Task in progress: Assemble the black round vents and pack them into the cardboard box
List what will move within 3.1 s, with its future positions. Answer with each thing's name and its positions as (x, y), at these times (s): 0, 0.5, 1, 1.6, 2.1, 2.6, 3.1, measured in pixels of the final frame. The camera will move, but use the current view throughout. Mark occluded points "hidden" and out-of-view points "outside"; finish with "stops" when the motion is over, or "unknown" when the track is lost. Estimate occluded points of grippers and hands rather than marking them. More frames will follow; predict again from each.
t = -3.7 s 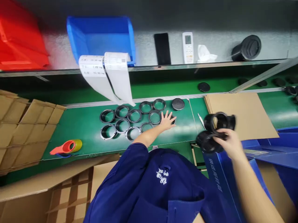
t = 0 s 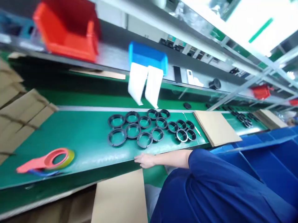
black round louvered vent: (187, 106) (187, 106) (186, 103) (183, 110) (185, 117) stops

